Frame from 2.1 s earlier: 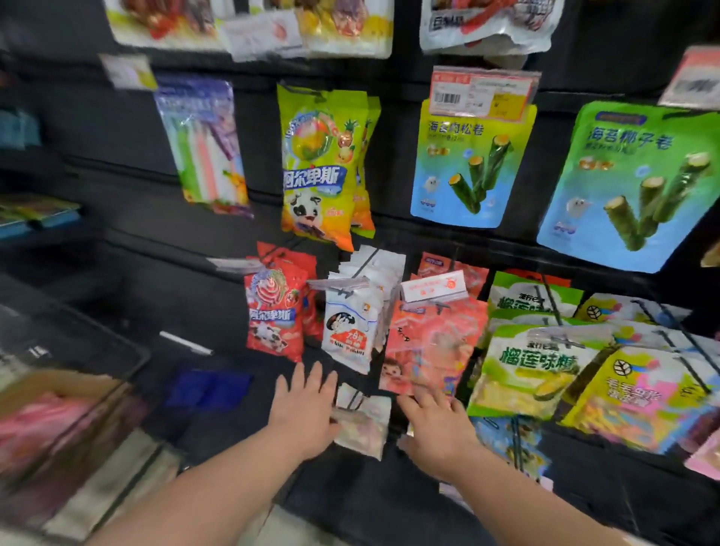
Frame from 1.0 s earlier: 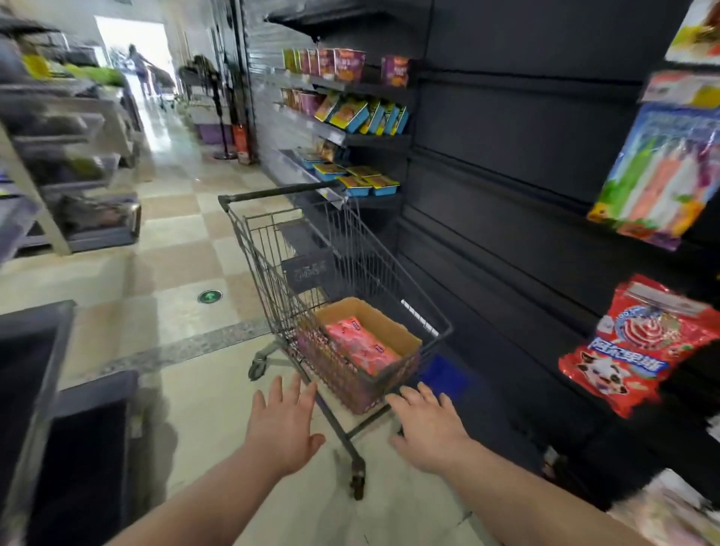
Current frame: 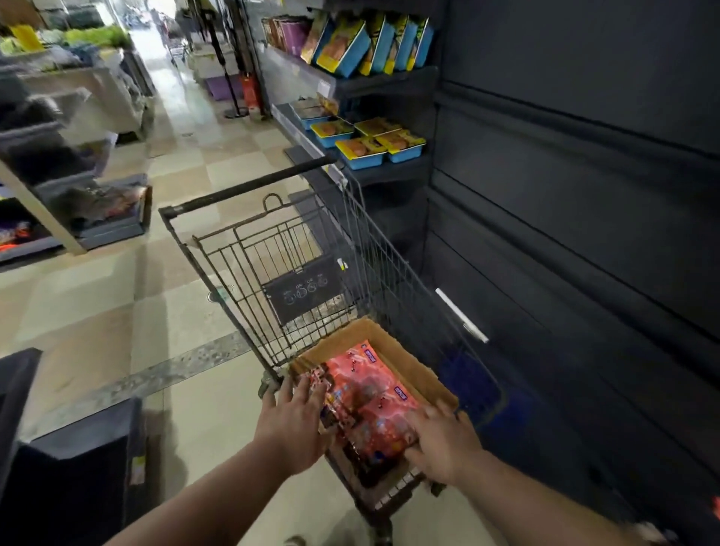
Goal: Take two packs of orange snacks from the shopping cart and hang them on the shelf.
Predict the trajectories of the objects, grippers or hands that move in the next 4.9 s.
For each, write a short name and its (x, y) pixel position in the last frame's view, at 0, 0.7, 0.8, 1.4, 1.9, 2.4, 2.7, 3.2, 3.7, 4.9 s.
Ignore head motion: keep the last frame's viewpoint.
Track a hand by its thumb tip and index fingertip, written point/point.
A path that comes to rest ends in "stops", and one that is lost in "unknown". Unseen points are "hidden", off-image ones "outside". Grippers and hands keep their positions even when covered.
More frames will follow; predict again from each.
orange-pink candy pack: (357, 381) (357, 381) (357, 381) (352, 382) (349, 386) (351, 361) (362, 337) (414, 339) (493, 480) hidden
orange-pink candy pack: (386, 423) (386, 423) (386, 423) (380, 426) (375, 424) (388, 392) (409, 373) (471, 403) outside hidden
left hand: (335, 425)/(324, 371) (332, 363)/(340, 334) (331, 365)/(341, 338) (337, 386)/(341, 370) (347, 386)/(343, 386) (343, 362)/(342, 362) (360, 332)/(355, 338) (405, 332)/(401, 334) (488, 462)/(485, 460) unknown
right hand: (403, 445)/(402, 404) (382, 415)/(399, 396) (377, 419)/(395, 408) (379, 437)/(407, 444) (378, 420)/(388, 436) (390, 401)/(388, 405) (419, 376)/(416, 384) (475, 413)/(473, 422) outside unknown

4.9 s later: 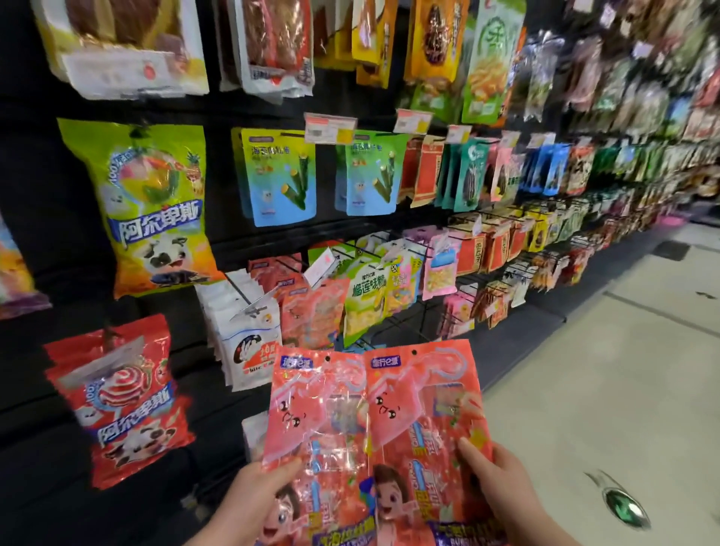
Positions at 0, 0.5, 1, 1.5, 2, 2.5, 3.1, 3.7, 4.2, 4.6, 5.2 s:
orange-pink candy pack: (321, 454) (300, 408) (283, 405) (283, 403) (266, 412) (269, 410) (296, 400) (341, 372) (335, 366) stops
orange-pink candy pack: (430, 445) (384, 350) (388, 307) (397, 296) (383, 295) (364, 295) (365, 250) (365, 250) (365, 250) (365, 250) hidden
left hand: (308, 465)/(309, 455) (305, 398)/(293, 391) (296, 402)/(295, 389) (322, 387)/(299, 395) (284, 406)/(279, 394) (286, 398)/(286, 396) (318, 388)/(310, 385) (342, 355)/(337, 358) (334, 352)/(329, 355) (333, 350)/(328, 355) (328, 347)/(324, 352)
right hand: (456, 440)/(452, 453) (402, 364)/(400, 375) (375, 332)/(373, 341) (372, 325)/(372, 334) (365, 326)/(363, 334) (351, 320)/(353, 328) (355, 337)/(356, 337) (374, 341)/(374, 345) (368, 331)/(368, 334) (367, 330)/(368, 331) (361, 330)/(365, 332)

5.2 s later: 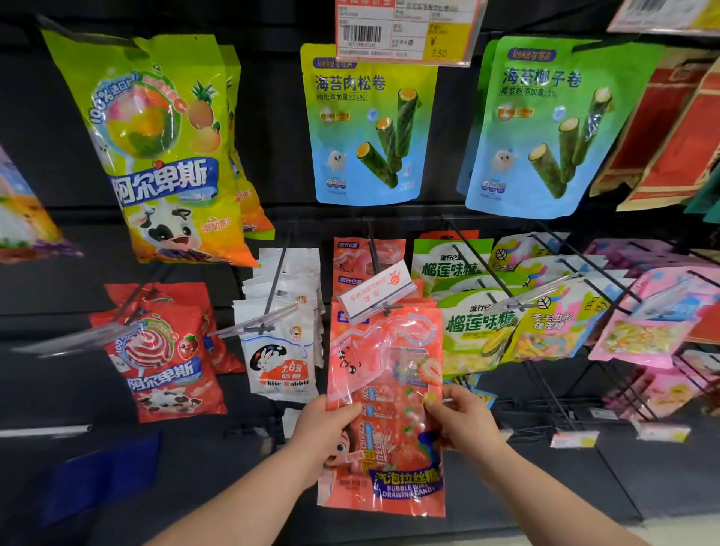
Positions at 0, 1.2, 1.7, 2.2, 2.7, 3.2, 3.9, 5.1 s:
orange-pink candy pack: (385, 408) (375, 353) stops
left hand: (360, 405)/(357, 405) (339, 426)/(317, 374) (181, 525)/(143, 462) outside outside outside outside outside
right hand: (423, 399)/(426, 406) (389, 480)/(381, 414) (247, 486)/(235, 431) outside outside outside outside outside

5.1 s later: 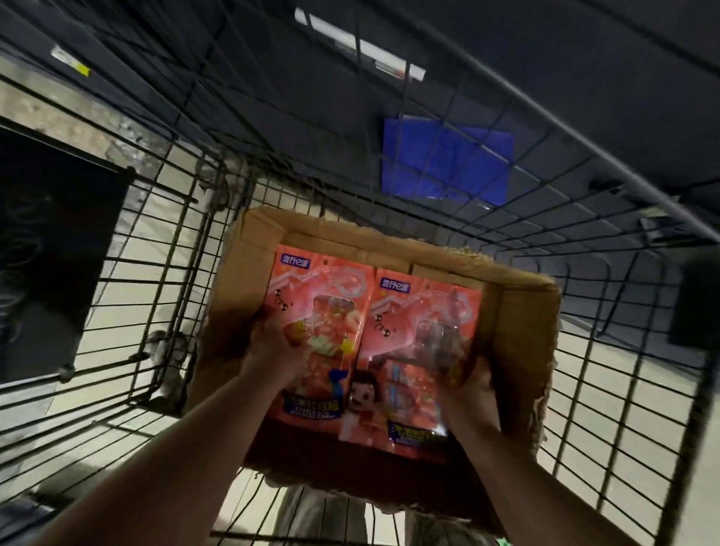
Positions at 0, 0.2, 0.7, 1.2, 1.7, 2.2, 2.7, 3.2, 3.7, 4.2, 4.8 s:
orange-pink candy pack: (315, 338) (330, 339) (334, 351) (341, 366) (487, 405) outside hidden hidden hidden hidden hidden
orange-pink candy pack: (411, 360) (419, 362) (432, 369) (481, 394) outside hidden hidden hidden hidden hidden hidden
left hand: (314, 342)/(279, 309) (322, 343)/(277, 303) (319, 356)/(311, 346) (309, 374)/(309, 355) (481, 408)/(471, 344) unknown
right hand: (429, 371)/(476, 351) (423, 372)/(451, 358) (431, 381)/(439, 379) (472, 387)/(476, 395) outside unknown

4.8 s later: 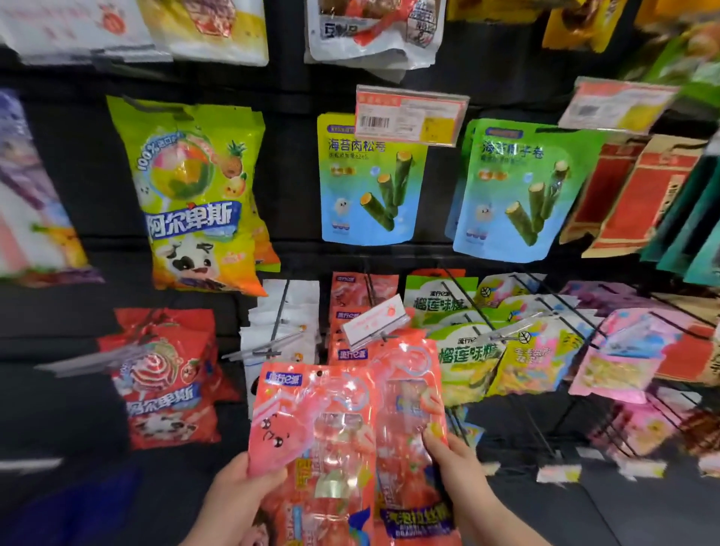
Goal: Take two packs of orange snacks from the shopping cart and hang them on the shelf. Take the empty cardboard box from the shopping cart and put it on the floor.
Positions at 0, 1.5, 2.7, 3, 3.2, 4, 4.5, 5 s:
orange-pink candy pack: (313, 467) (306, 462) (378, 436) (377, 425) (376, 414) (372, 373) (376, 375) (380, 376)
orange-pink candy pack: (405, 439) (389, 393) (407, 321) (407, 321) (407, 321) hidden hidden hidden
left hand: (286, 477)/(285, 458) (277, 472)/(277, 456) (354, 430)/(350, 417) (353, 424)/(349, 410) (356, 407)/(343, 391) (350, 366)/(338, 358) (356, 368)/(323, 363) (357, 416)/(346, 366)
right hand: (421, 429)/(409, 437) (407, 387)/(403, 394) (414, 416)/(418, 426) (414, 407)/(412, 416) (407, 395)/(407, 403) (398, 365)/(403, 367) (399, 371)/(409, 372) (398, 419)/(397, 378)

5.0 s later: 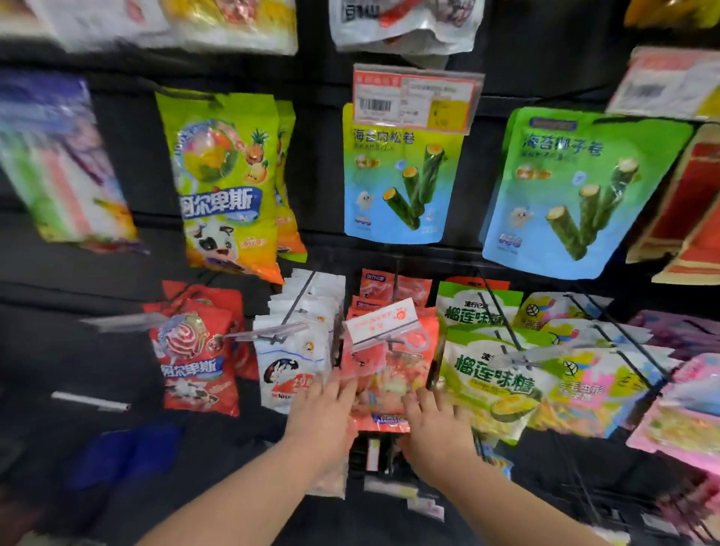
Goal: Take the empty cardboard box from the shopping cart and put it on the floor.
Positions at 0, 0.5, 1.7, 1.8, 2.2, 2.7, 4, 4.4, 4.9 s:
left hand: (355, 419)/(353, 366) (174, 494)/(161, 426) outside outside outside outside outside outside outside
right hand: (397, 431)/(406, 387) (258, 476)/(265, 425) outside outside outside outside outside outside outside

